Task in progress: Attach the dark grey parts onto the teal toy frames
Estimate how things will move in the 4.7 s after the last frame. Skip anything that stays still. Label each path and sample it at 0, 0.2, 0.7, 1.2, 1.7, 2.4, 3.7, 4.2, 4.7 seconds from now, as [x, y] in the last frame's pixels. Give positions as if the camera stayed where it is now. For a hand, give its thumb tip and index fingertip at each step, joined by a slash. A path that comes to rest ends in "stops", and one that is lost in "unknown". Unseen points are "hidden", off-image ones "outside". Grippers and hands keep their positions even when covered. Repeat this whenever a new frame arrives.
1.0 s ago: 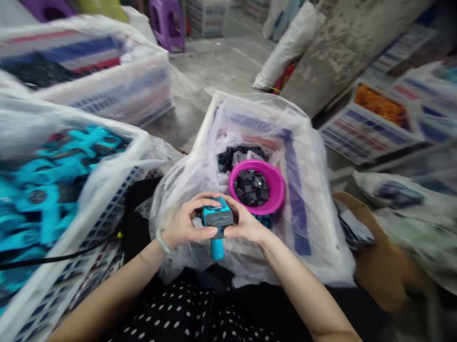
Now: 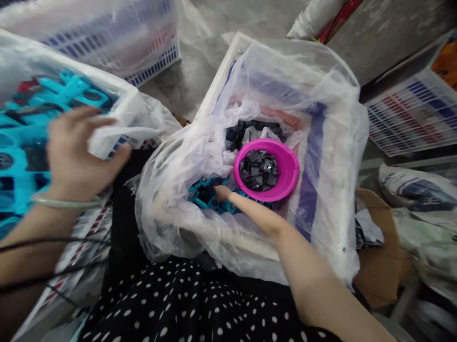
teal toy frame: hidden [223, 195] [229, 201] [233, 203] [240, 217] [238, 222] hidden [212, 211] [219, 216]
dark grey cover piece: hidden hidden hidden [257, 168] [251, 202] [249, 205] hidden hidden hidden
dark grey end cap: hidden hidden hidden hidden hidden hidden [228, 178] [238, 211] [235, 219]
left hand: [137, 148]/[122, 124] [198, 180]/[197, 167] [236, 195]/[227, 180] [238, 199]/[232, 182] [242, 216]/[239, 188] [239, 221]/[248, 199] unknown
right hand: [209, 184]/[209, 179] [228, 186]/[230, 184] [251, 193]/[244, 201] [252, 166]/[248, 168] [246, 219]/[247, 188] [248, 221]/[243, 190] [229, 174]/[226, 161] [223, 226]/[243, 201] [227, 228]/[238, 207]

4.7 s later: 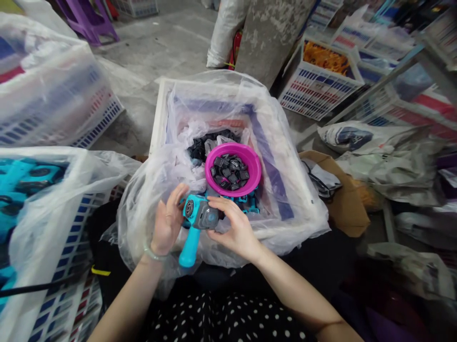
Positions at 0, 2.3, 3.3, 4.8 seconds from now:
teal toy frame: hidden [194, 199] [209, 206] [218, 224]
left hand: [186, 203]/[194, 189] [191, 213]/[188, 186] [216, 196]/[209, 192] [223, 223]/[214, 189]
right hand: [206, 228]/[204, 206] [197, 195]/[191, 190] [213, 165]/[214, 164] [223, 215]/[220, 196]

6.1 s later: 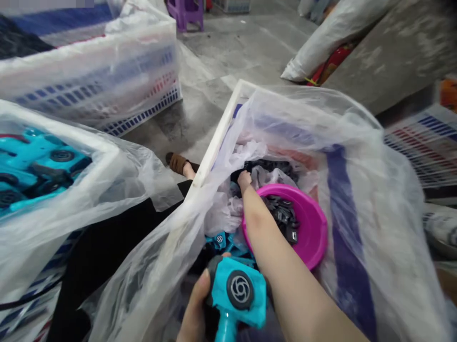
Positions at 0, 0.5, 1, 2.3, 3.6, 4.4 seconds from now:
teal toy frame: [236, 299] [221, 289] outside outside outside outside
dark grey end cap: hidden [249, 228] outside outside outside outside
left hand: [208, 262]/[227, 248] [211, 259]/[227, 257] [235, 297]/[241, 309] unknown
right hand: [230, 166]/[232, 166] [260, 224]/[253, 207] outside unknown

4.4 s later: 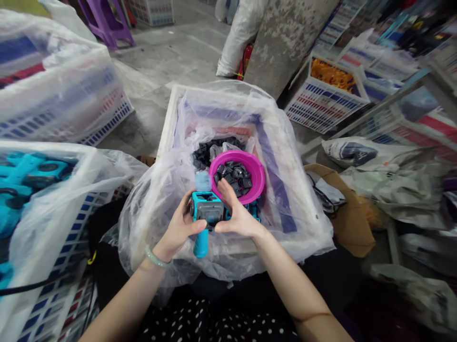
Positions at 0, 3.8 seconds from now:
teal toy frame: [205, 217] [213, 195]
left hand: [207, 221]/[197, 190] [220, 218]/[208, 204]
right hand: [209, 238]/[212, 183] [236, 202]/[227, 206]

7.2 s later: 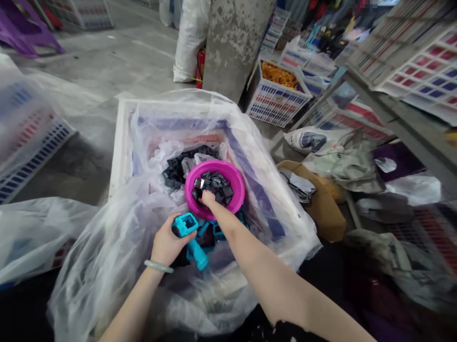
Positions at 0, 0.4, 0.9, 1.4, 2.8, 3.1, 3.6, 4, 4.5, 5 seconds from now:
teal toy frame: [189, 234] [190, 234] [193, 235] [197, 270] [183, 304] [185, 298] [188, 304] [186, 276] [147, 244] [167, 244]
dark grey cover piece: hidden hidden [204, 193] [200, 246] [192, 272] [191, 272] [193, 273] [185, 263] [142, 231] [169, 227]
right hand: [196, 195]/[199, 191] [193, 199]/[195, 192] [206, 200]/[207, 199] [203, 275]/[199, 242] [185, 319]/[178, 265] [174, 319]/[184, 259] [194, 310]/[184, 248] [186, 294]/[186, 230] [141, 241]/[143, 215] [174, 241]/[159, 222]

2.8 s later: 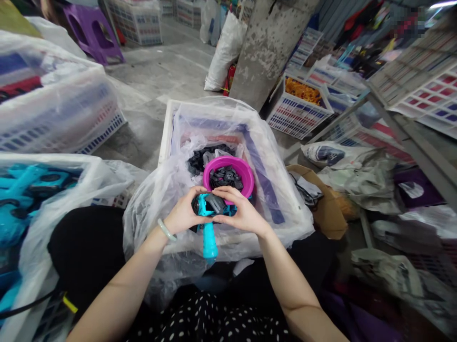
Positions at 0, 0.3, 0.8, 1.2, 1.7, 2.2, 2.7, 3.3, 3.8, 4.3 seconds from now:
teal toy frame: [208, 219] [209, 217] [211, 218] [210, 208] [186, 189] [197, 193] [195, 198] [195, 195] [194, 189] [194, 189]
dark grey cover piece: [215, 203] [214, 204] [216, 202] [210, 200] [183, 181] [199, 183] [201, 188] [197, 186] [186, 182] hidden
left hand: [214, 218]/[207, 192] [216, 220]/[208, 195] [215, 220]/[213, 192] [213, 203]/[210, 190] [183, 177]/[183, 176] [202, 196]/[195, 178] [201, 202]/[198, 183] [197, 184]/[195, 180] [181, 178]/[189, 180] [175, 175]/[191, 176]
right hand: [211, 220]/[209, 193] [204, 221]/[211, 195] [218, 212]/[210, 192] [211, 213]/[210, 186] [185, 183]/[181, 176] [202, 191]/[195, 177] [205, 195]/[197, 180] [201, 198]/[194, 179] unknown

